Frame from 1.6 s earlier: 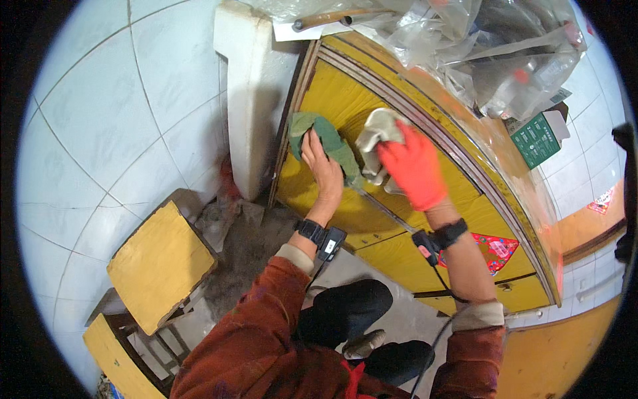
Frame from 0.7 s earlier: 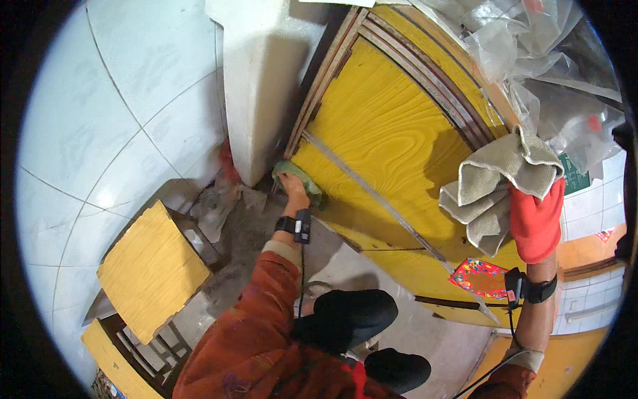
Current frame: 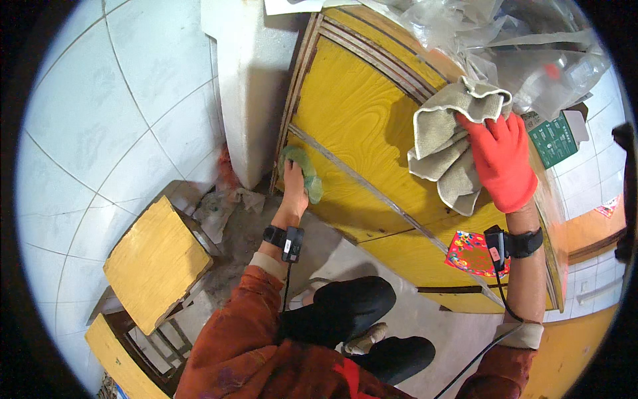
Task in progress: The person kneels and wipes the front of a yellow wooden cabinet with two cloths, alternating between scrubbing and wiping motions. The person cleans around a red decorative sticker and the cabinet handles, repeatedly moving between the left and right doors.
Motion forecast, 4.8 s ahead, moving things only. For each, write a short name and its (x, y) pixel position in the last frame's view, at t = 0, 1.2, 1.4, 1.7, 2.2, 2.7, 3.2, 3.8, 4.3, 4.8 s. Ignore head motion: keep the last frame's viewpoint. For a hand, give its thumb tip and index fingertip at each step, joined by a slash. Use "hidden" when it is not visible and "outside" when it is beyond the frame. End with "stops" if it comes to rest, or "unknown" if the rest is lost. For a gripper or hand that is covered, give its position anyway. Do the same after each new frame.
green cloth: (302, 170) (293, 181) (299, 130) (315, 50) (292, 145) (294, 105) (310, 63) (312, 61) (326, 55) (339, 66)
left hand: (296, 159)/(292, 154) (293, 177)/(285, 169) (295, 130)/(289, 113) (325, 60)/(308, 26) (293, 139)/(284, 116) (293, 112)/(288, 83) (309, 81)/(305, 49) (315, 85)/(319, 55) (338, 81)/(340, 53) (348, 87)/(350, 62)

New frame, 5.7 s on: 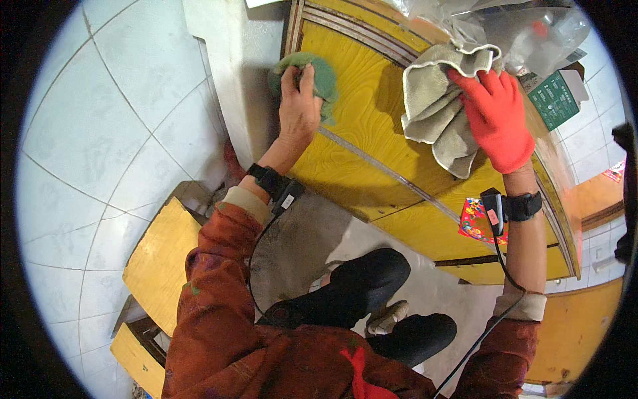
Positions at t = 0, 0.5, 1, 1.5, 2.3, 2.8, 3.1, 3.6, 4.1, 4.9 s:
green cloth: (305, 80) (301, 138) (299, 178) (345, 176) (340, 187) (310, 196) (307, 187) (334, 133) (323, 124) (375, 186)
beige cloth with white trim: (445, 105) (446, 103) (453, 104) (443, 100) (447, 100) (451, 98) (444, 96) (426, 155) (353, 91) (387, 163)
left hand: (313, 97)/(306, 67) (304, 143)/(285, 131) (292, 177)/(275, 171) (335, 170)/(322, 164) (337, 188)/(326, 178) (305, 190)/(296, 183) (303, 189)/(297, 177) (338, 143)/(324, 126) (333, 138)/(319, 121) (367, 192)/(369, 171)
right hand: (474, 102)/(453, 72) (479, 103)/(458, 76) (489, 104)/(464, 77) (472, 103)/(455, 74) (478, 102)/(455, 74) (479, 107)/(455, 75) (469, 101)/(452, 74) (440, 162)/(442, 143) (357, 108)/(355, 78) (399, 178)/(394, 156)

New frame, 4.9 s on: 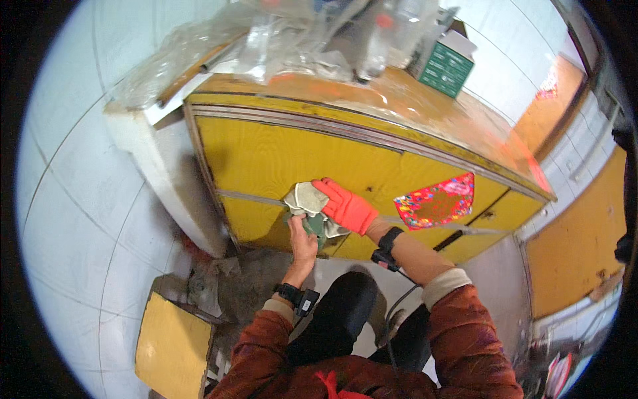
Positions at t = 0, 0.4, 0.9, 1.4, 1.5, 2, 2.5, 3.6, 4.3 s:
green cloth: (313, 225) (292, 181) (306, 217) (392, 189) (407, 192) (418, 224) (412, 226) stops
beige cloth with white trim: (311, 202) (313, 157) (330, 210) (388, 273) (393, 284) (431, 241) (398, 262) (368, 258) (395, 256)
left hand: (308, 233)/(302, 215) (294, 194)/(286, 173) (311, 229)/(311, 211) (384, 191)/(399, 172) (401, 189)/(413, 168) (406, 229)/(424, 224) (403, 231)/(417, 224) (402, 229)/(414, 219) (396, 230)/(413, 221)
right hand: (327, 211)/(314, 195) (334, 179)/(328, 158) (346, 229)/(343, 219) (401, 270)/(399, 268) (401, 276)/(399, 276) (419, 228)/(425, 230) (402, 253)/(395, 256) (377, 257)/(369, 247) (401, 245)/(398, 241)

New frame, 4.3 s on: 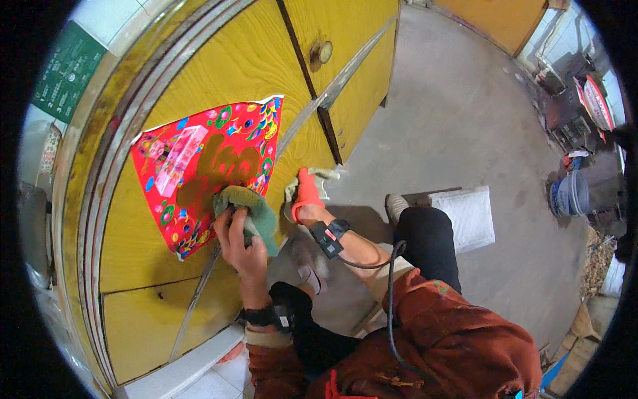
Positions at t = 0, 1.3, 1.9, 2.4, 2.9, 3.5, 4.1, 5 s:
green cloth: (248, 212) (244, 220) (201, 257) (205, 256) (208, 248) (206, 252) (210, 242) (210, 248)
beige cloth with white trim: (311, 188) (312, 201) (274, 251) (279, 250) (266, 213) (297, 224) (263, 201) (312, 203)
left hand: (247, 232)/(240, 208) (247, 234)/(235, 217) (212, 265)/(183, 266) (218, 265)/(191, 265) (213, 253)/(189, 254) (215, 259)/(187, 262) (217, 255)/(195, 245) (220, 256)/(192, 255)
right hand: (303, 171)/(297, 172) (310, 184)/(301, 187) (271, 233)/(261, 234) (283, 230)/(276, 235) (265, 209)/(252, 205) (307, 202)/(293, 205) (270, 185)/(265, 204) (311, 188)/(301, 189)

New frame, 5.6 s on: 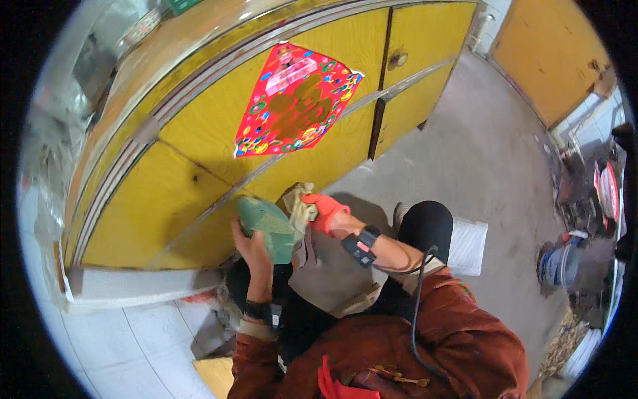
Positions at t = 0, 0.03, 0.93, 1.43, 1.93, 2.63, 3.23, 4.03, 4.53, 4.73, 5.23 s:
green cloth: (266, 226) (271, 232) (287, 190) (312, 203) (289, 192) (284, 200) (303, 215) (299, 185) (322, 197) (324, 200) (269, 194)
beige cloth with white trim: (298, 208) (307, 210) (354, 204) (353, 201) (350, 201) (347, 205) (348, 203) (356, 194) (363, 187) (365, 187) (359, 188)
left hand: (252, 222)/(244, 211) (258, 225)/(254, 215) (265, 196)/(267, 190) (310, 207)/(307, 206) (287, 197)/(279, 189) (267, 200)/(267, 198) (304, 224)/(297, 222) (284, 183)/(278, 176) (316, 207)/(311, 202) (319, 210)/(314, 202) (259, 202)/(254, 192)
right hand: (300, 193)/(294, 195) (307, 197)/(303, 201) (355, 196)/(348, 192) (356, 194)/(348, 190) (348, 192)/(342, 190) (347, 197)/(340, 195) (351, 196)/(344, 191) (359, 186)/(352, 182) (369, 180)/(360, 176) (369, 181)/(362, 177) (358, 179)/(354, 173)

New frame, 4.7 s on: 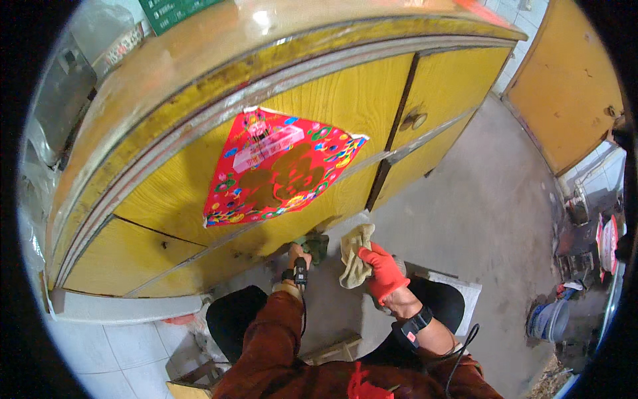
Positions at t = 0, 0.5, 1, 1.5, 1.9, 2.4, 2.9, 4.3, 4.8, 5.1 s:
green cloth: (314, 245) (251, 248) (137, 238) (144, 236) (146, 243) (157, 245) (156, 246) (193, 253) stops
beige cloth with white trim: (355, 254) (350, 250) (327, 176) (196, 206) (156, 227) (250, 144) (231, 189) (170, 242) (170, 243) (184, 239)
left hand: (307, 255)/(303, 246) (239, 256)/(235, 243) (139, 242)/(115, 233) (153, 240)/(125, 243) (157, 248)/(133, 245) (159, 251)/(139, 250) (159, 251)/(139, 250) (202, 260)/(178, 256) stops
right hand: (360, 250)/(353, 241) (350, 243)/(346, 234) (309, 238)/(312, 205) (206, 228)/(186, 212) (180, 244)/(162, 232) (224, 189)/(215, 156) (238, 208)/(230, 173) (190, 254)/(178, 242) (189, 255)/(176, 241) (196, 244)/(182, 229)

